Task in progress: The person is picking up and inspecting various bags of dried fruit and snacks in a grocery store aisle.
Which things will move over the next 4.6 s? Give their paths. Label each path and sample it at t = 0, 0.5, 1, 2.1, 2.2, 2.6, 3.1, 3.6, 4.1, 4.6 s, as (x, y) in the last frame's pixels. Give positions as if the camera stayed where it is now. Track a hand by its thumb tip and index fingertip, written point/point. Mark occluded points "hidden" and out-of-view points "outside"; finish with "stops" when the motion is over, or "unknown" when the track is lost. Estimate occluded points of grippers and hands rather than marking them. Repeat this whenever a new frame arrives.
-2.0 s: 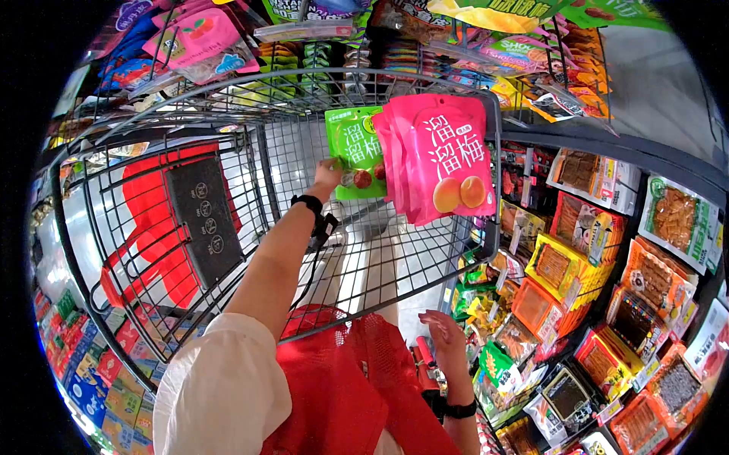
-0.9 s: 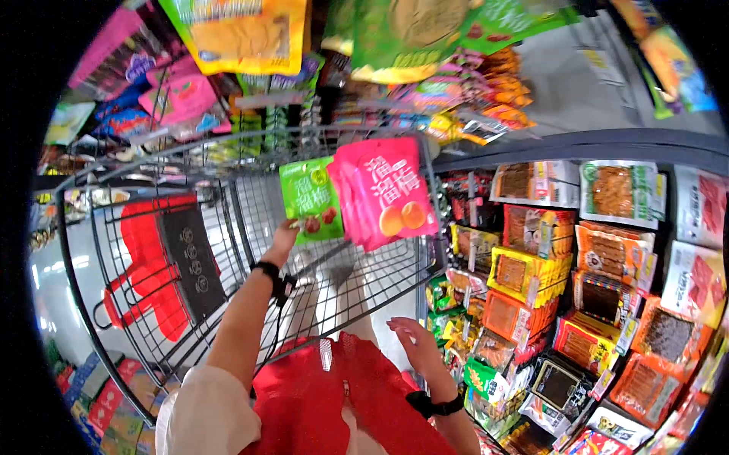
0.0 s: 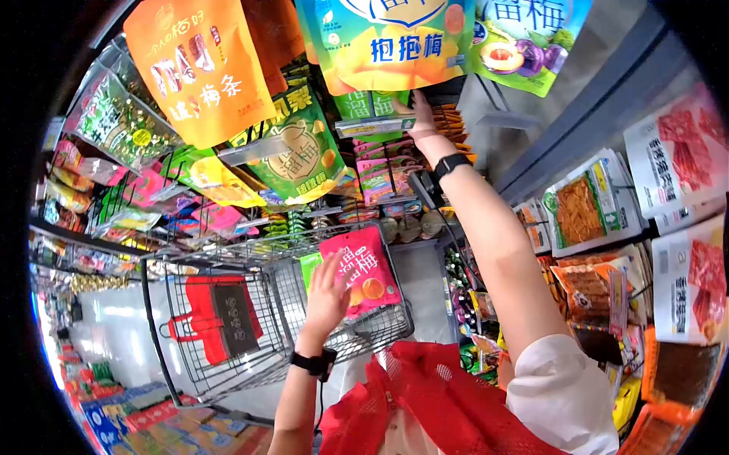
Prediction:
light green plum pouch: (374, 111) (394, 179) (393, 282) (260, 325) (257, 331) (255, 338) (240, 340) (255, 330) (262, 353) (306, 296)
left hand: (344, 288)/(348, 268) (336, 334)/(333, 312) (399, 311)/(389, 288) (233, 363)/(239, 351) (230, 360)/(234, 352) (230, 364)/(235, 354) (219, 338)/(230, 334) (229, 350)/(223, 334) (259, 355)/(258, 352) (289, 293)/(291, 291)
right hand: (391, 99)/(409, 89) (444, 136)/(434, 144) (441, 261)/(431, 251) (256, 353)/(260, 341) (245, 365)/(252, 347) (251, 383)/(252, 356) (245, 380)/(255, 364) (265, 359)/(262, 346) (241, 362)/(239, 356) (310, 345)/(309, 335)

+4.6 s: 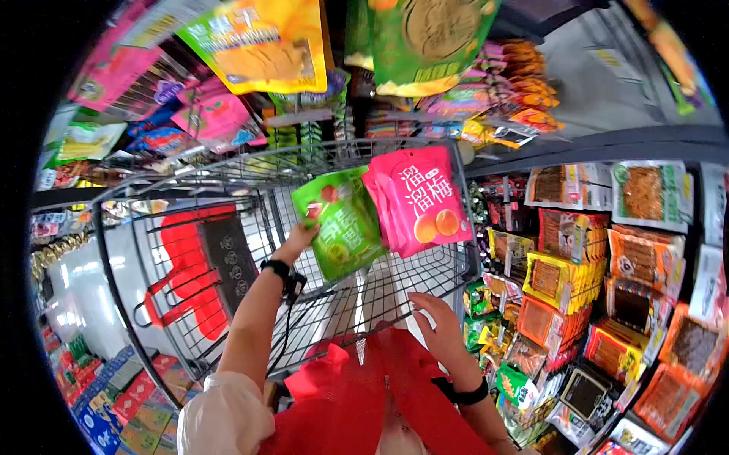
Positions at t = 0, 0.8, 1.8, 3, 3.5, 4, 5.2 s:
light green plum pouch: (339, 223) (350, 205) (345, 211) stops
dark green pineapple plum pouch: (435, 31) (435, 31) (435, 31) (466, 265) (293, 433) outside (156, 447)
left hand: (319, 221)/(317, 217) (362, 207)/(365, 187) (342, 222)/(317, 200) (411, 357)/(404, 294) (274, 450)/(274, 428) outside outside
right hand: (415, 313)/(412, 296) (404, 261)/(401, 250) (475, 69)/(501, 52) (552, 293)/(536, 291) outside/(358, 431) outside outside

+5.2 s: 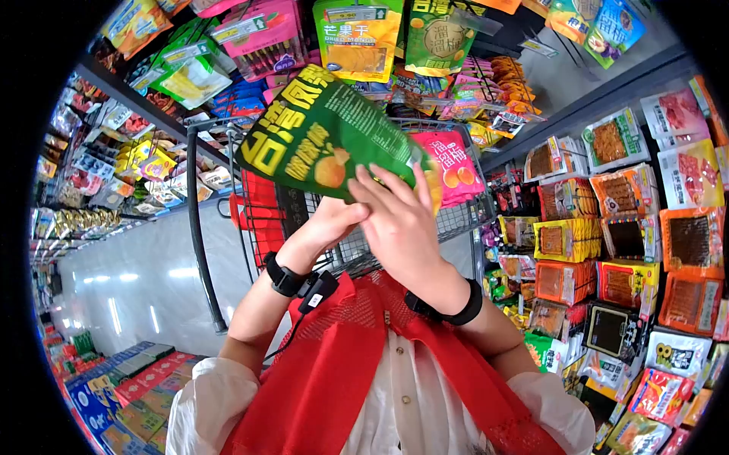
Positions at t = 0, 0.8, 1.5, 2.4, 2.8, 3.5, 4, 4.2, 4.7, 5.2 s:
dark green pineapple plum pouch: (336, 139) (364, 179) (370, 166) (371, 166) (405, 137) (331, 166) (352, 199) (364, 190) (356, 189) (349, 183)
left hand: (365, 199)/(375, 164) (320, 193)/(343, 183) (329, 198)/(341, 181) (363, 200)/(360, 171) (374, 179)/(354, 132) (330, 182)/(332, 175) (342, 196)/(340, 197) (344, 194)/(332, 192) (363, 211)/(367, 197) (389, 187)/(380, 166)
right hand: (365, 209)/(362, 184) (419, 218)/(418, 184) (414, 217)/(421, 185) (403, 204)/(412, 179) (426, 150)/(435, 134) (371, 226)/(366, 198) (429, 232)/(428, 218) (435, 229)/(435, 220) (443, 225)/(439, 217) (484, 92)/(493, 82)

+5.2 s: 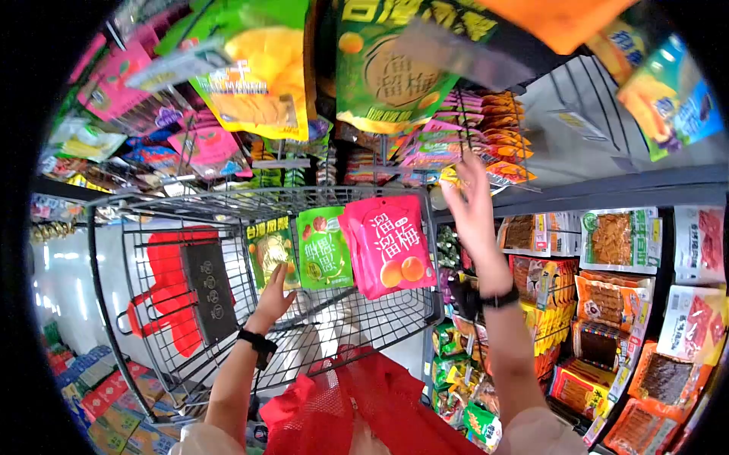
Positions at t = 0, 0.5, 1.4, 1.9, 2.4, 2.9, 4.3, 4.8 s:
dark green pineapple plum pouch: (401, 66) (408, 86) (319, 341) (229, 367) (240, 367) (238, 355) (256, 362) (239, 305)
left hand: (293, 291)/(283, 261) (312, 297)/(299, 248) (291, 441)/(293, 418) (182, 437)/(180, 415) (187, 429)/(189, 411) (161, 406)/(175, 397) (141, 358)/(185, 369) (208, 327)/(217, 322)
right hand: (441, 184)/(465, 156) (479, 102)/(465, 102) outside/(352, 426) outside/(223, 431) (217, 452)/(213, 428) (240, 444)/(240, 420) outside (317, 428)/(308, 420)

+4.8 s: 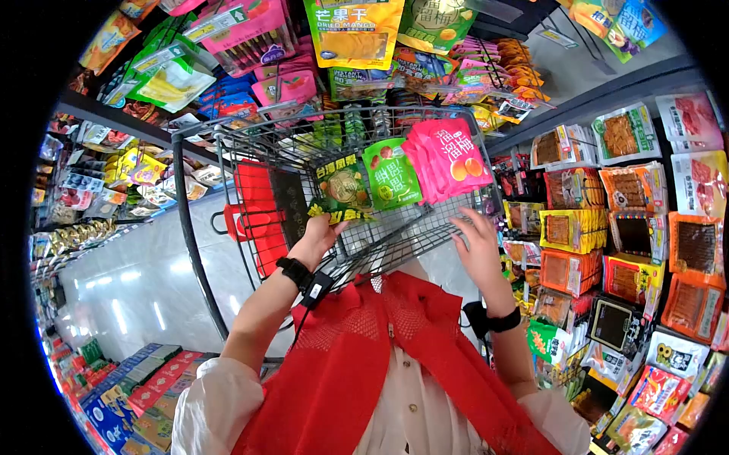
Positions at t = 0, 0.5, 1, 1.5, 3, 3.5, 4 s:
dark green pineapple plum pouch: (338, 212) (338, 180) stops
dark green pineapple plum pouch: (436, 18) (436, 18) (436, 18) (450, 17) (484, 145) (409, 179) (375, 207)
left hand: (328, 208)/(336, 204) (342, 227)/(343, 224) (377, 148)/(382, 153) (446, 4)/outside (490, 173)/(485, 164) (391, 218)/(391, 205) (359, 227)/(360, 214)
right hand: (460, 234)/(457, 218) (488, 232)/(482, 219) (506, 204)/(502, 190) (518, 84)/(517, 68) (508, 163)/(505, 158) (433, 192)/(434, 181) (402, 224)/(407, 205)

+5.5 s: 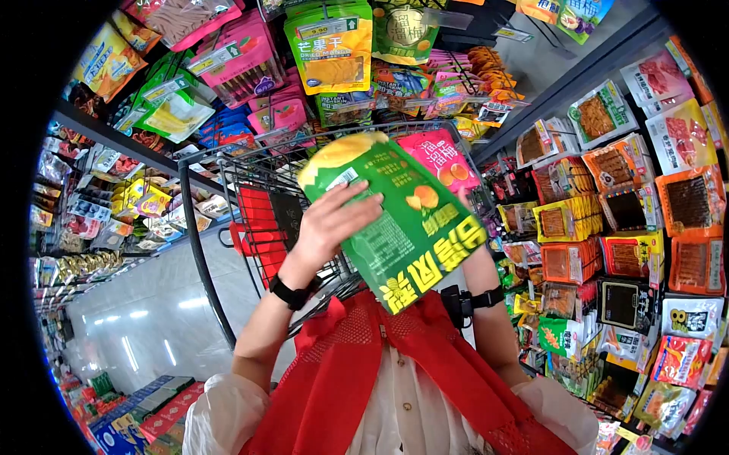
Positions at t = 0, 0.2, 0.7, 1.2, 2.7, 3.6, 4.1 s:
dark green pineapple plum pouch: (393, 218) (379, 210) (368, 215) (354, 219) (333, 214) stops
dark green pineapple plum pouch: (406, 30) (406, 30) (406, 30) (406, 30) (406, 30) (456, 52) (479, 154)
left hand: (359, 217)/(371, 202) (354, 227)/(375, 218) (342, 206)/(351, 209) (344, 234)/(348, 235) (343, 195)/(349, 197) (388, 162)/(393, 164) (440, 166)/(456, 175)
right hand: (462, 185)/(426, 185) (447, 202)/(424, 187) (401, 216)/(403, 205) (370, 217)/(379, 207) (393, 134)/(389, 132) (487, 43)/(481, 42) (509, 145)/(505, 146)

